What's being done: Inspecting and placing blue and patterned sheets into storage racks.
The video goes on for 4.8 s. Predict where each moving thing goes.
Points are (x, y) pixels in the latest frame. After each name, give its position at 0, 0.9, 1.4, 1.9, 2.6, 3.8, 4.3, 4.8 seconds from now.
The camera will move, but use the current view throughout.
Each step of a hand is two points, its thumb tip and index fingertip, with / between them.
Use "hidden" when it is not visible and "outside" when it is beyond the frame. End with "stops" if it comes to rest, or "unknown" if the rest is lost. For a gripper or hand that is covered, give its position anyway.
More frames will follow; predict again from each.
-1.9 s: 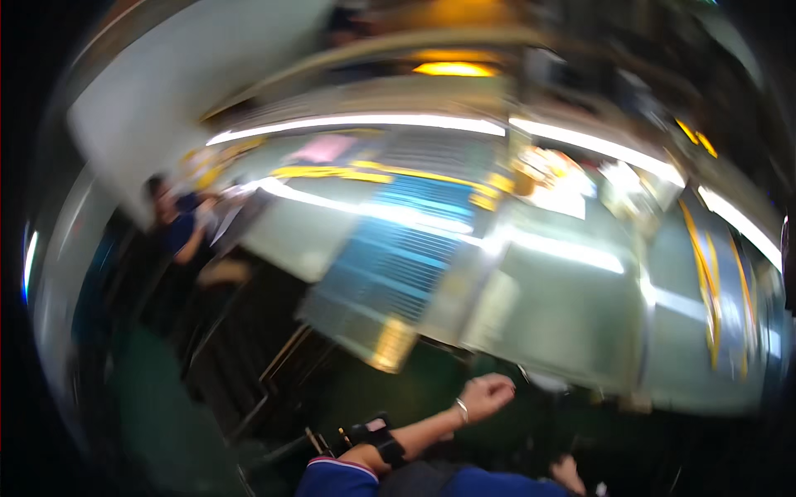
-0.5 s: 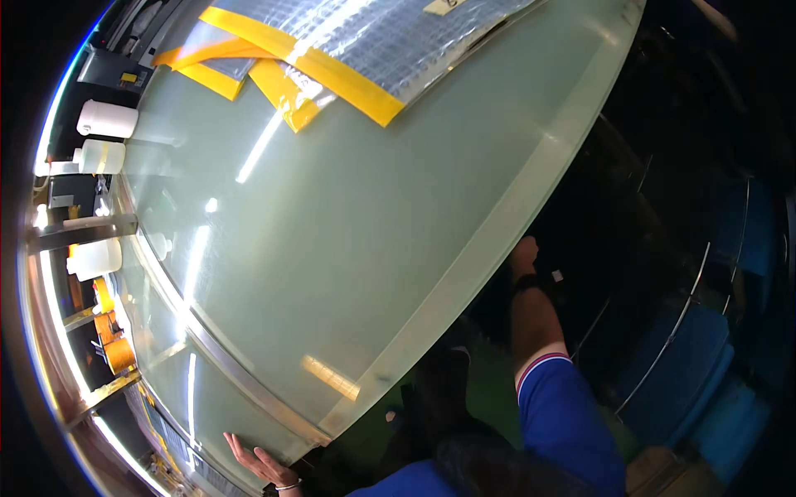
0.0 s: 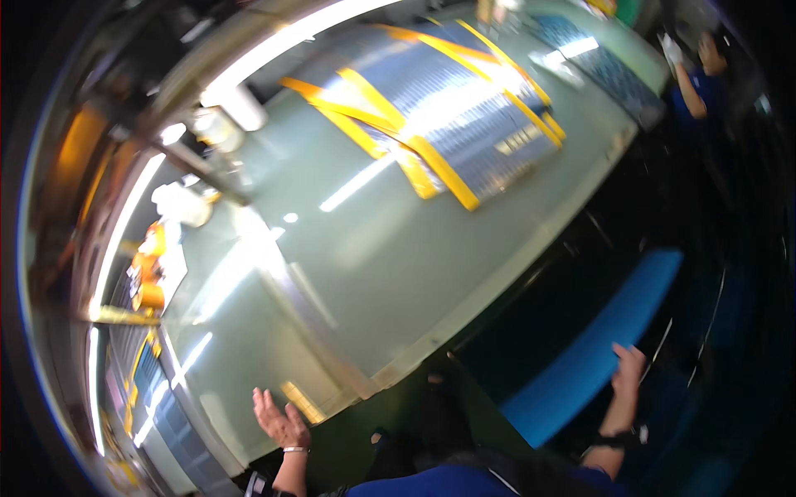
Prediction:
blue sheet: (597, 354) (269, 317) (262, 363) (263, 372) (257, 387) hidden (236, 411) (218, 396)
blue sheet: (155, 404) (155, 404) (198, 437) (196, 446) (186, 419) (173, 432) stops
black patterned transparent film: (155, 404) (155, 404) (198, 436) (197, 445) (187, 417) (177, 430) stops
left hand: (289, 407)/(266, 392) (240, 496)/outside (249, 493)/(247, 488) (246, 496)/(239, 489) (243, 477)/(240, 470) (181, 463)/(193, 448) (225, 451)/(227, 445) (261, 481)/(245, 472)
right hand: (616, 345)/(617, 338) (383, 438)/(383, 411) (310, 399)/(312, 398) (306, 403)/(308, 400) (305, 420)/(305, 415) outside/(292, 485) (319, 427)/(299, 424) (256, 422)/(244, 411)

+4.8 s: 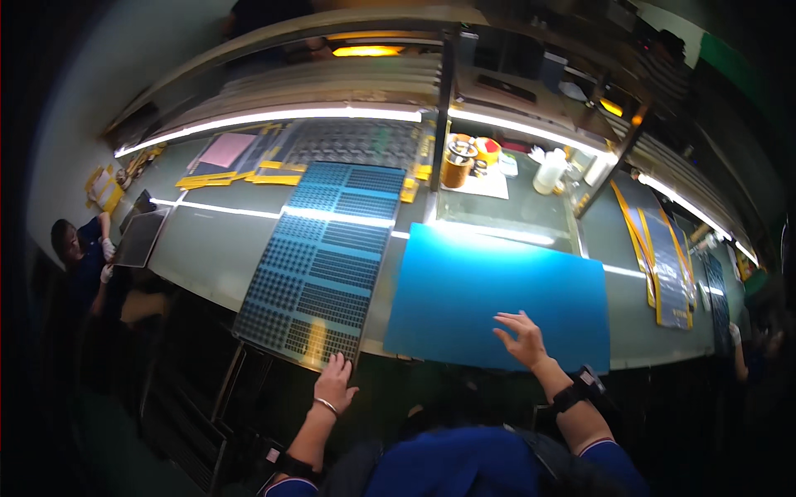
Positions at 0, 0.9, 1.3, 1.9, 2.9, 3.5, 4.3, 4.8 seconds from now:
black patterned transparent film: (323, 258) (326, 240) (290, 203) (387, 323) (499, 305) (492, 305) (494, 302) (500, 309)
left hand: (353, 383)/(349, 362) (320, 340)/(321, 332) (354, 312)/(339, 296) (271, 412)/(293, 406) (390, 334)/(400, 319) (380, 348)/(403, 328) (381, 348)/(402, 330) unknown
right hand: (495, 334)/(495, 320) (374, 282)/(367, 278) (314, 223)/(297, 222) (415, 400)/(405, 393) (616, 358)/(619, 352) stops

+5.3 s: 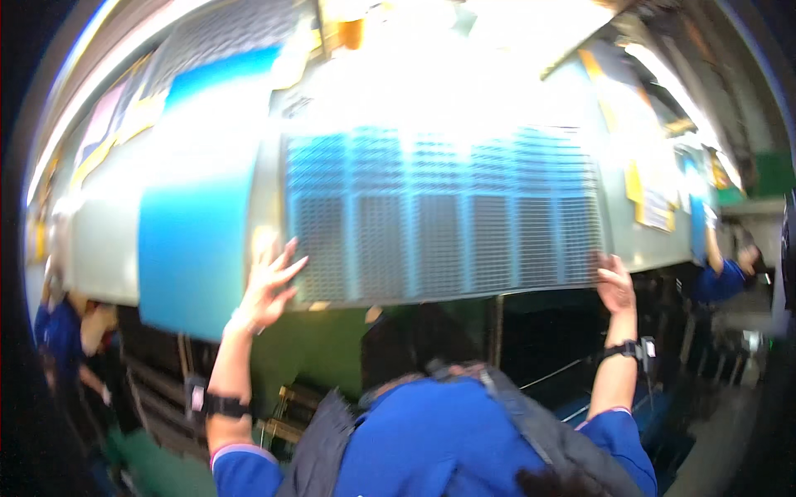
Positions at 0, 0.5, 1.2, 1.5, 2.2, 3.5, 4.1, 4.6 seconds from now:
black patterned transparent film: (442, 205) (451, 210) (451, 208) (452, 209) (447, 208) (465, 206) (453, 204) (453, 204)
left hand: (290, 294)/(307, 259) (280, 306)/(295, 267) (276, 309)/(290, 269) (277, 308)/(290, 269) (304, 293)/(293, 262) (295, 138)/(284, 127) (306, 141)/(283, 119) (317, 212)/(290, 184)
right hand: (605, 271)/(604, 251) (577, 157)/(578, 143) (571, 156)/(574, 148) (570, 157)/(570, 152) (571, 163)/(580, 150) (579, 285)/(600, 242) (563, 173)/(576, 155) (578, 258)/(592, 236)

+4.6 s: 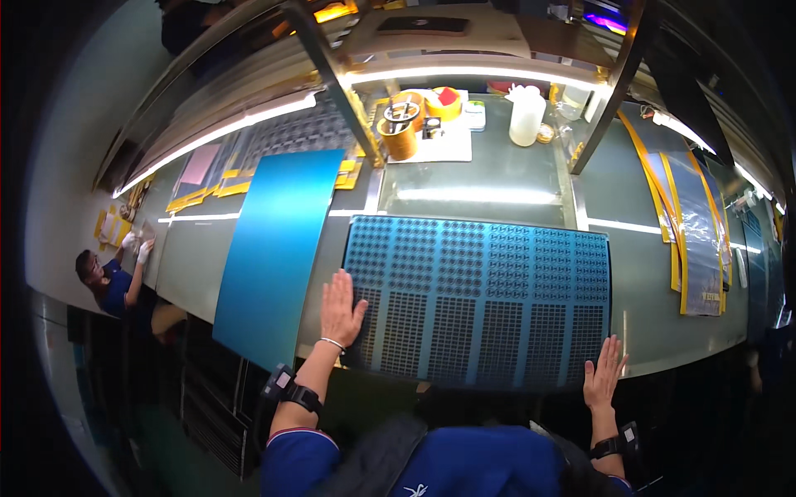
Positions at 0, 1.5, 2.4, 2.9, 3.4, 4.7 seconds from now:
blue sheet: (479, 301) (480, 288) (487, 280) (468, 278) (497, 284) (497, 284)
blue sheet: (274, 248) (274, 248) (274, 248) (280, 251) (210, 294) (350, 336)
black patterned transparent film: hidden hidden hidden hidden (189, 325) (326, 363)
left hand: (361, 295)/(343, 271) (351, 322)/(344, 310) (348, 335)/(340, 326) (297, 378)/(285, 348) (167, 425)/(163, 420) (365, 417)/(366, 408)
right hand: (593, 355)/(613, 333) (484, 384)/(485, 359) (555, 225)/(570, 195) (472, 363)/(486, 330) (444, 368)/(452, 347) (394, 372)/(384, 377)

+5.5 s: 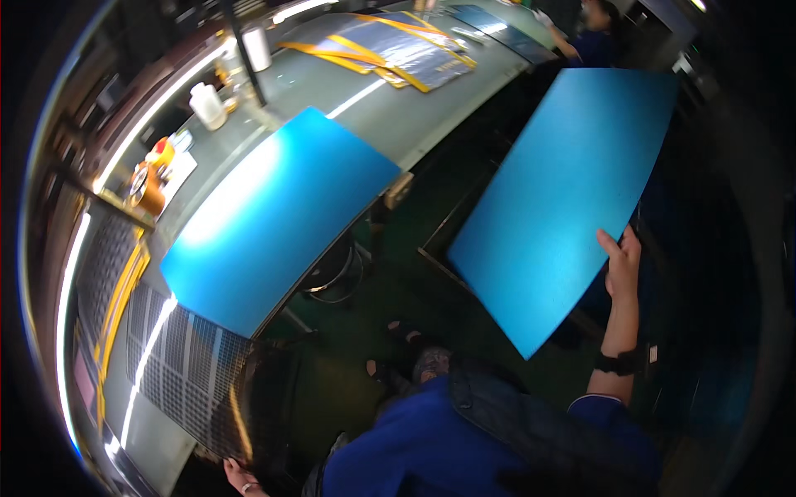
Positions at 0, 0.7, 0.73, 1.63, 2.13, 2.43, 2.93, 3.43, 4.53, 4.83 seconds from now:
blue sheet: (566, 199) (526, 155) (522, 155) hidden hidden hidden hidden hidden hidden hidden
black patterned transparent film: (193, 379) (192, 398) (192, 395) (202, 368) (186, 317) (187, 315) (187, 314) (187, 311) (286, 276) (278, 282)
left hand: (231, 457)/(227, 452) (236, 426)/(221, 423) (238, 423)/(221, 420) (244, 374)/(226, 366) (249, 345)/(234, 336) (248, 342)/(234, 333) (248, 341)/(238, 331) (244, 341)/(237, 330) (264, 414)/(263, 400) (247, 408)/(231, 410)
right hand: (601, 229)/(603, 213) (509, 202)/(517, 190) (505, 202)/(514, 190) (492, 208)/(501, 194) (489, 203)/(495, 192) (489, 202)/(495, 191) (489, 201)/(496, 192) (488, 204)/(494, 194) (411, 193)/(374, 229) (408, 207)/(407, 205)

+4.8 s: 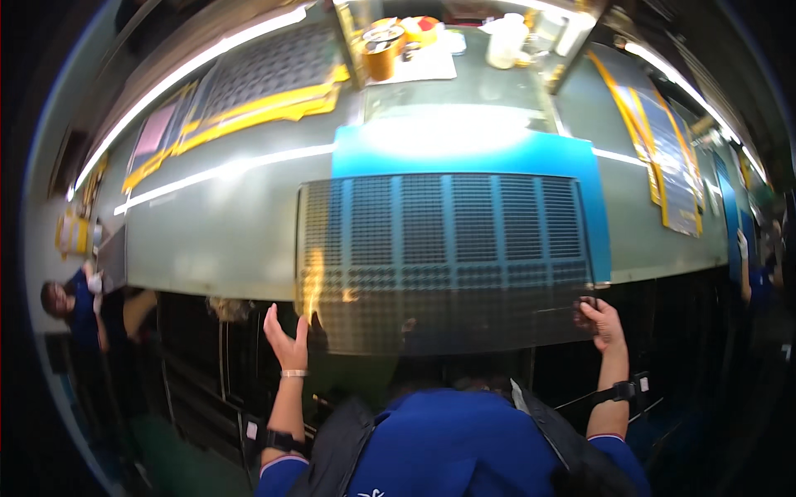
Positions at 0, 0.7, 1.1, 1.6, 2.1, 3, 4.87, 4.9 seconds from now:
black patterned transparent film: (445, 261) (448, 207) (446, 206) (447, 207) (465, 214) (482, 201) (499, 203) (499, 203)
left hand: (308, 322)/(290, 309) (329, 284)/(336, 253) (325, 286)/(335, 252) (321, 289)/(333, 255) (315, 293)/(324, 260) (314, 293)/(319, 256) (330, 158)/(313, 141) (331, 159)/(312, 142)
right hand: (585, 304)/(583, 298) (612, 251)/(614, 242) (611, 254)/(614, 245) (608, 257)/(611, 247) (597, 197)/(601, 180) (585, 161)/(584, 151) (549, 267)/(547, 229) (549, 248)/(549, 213)

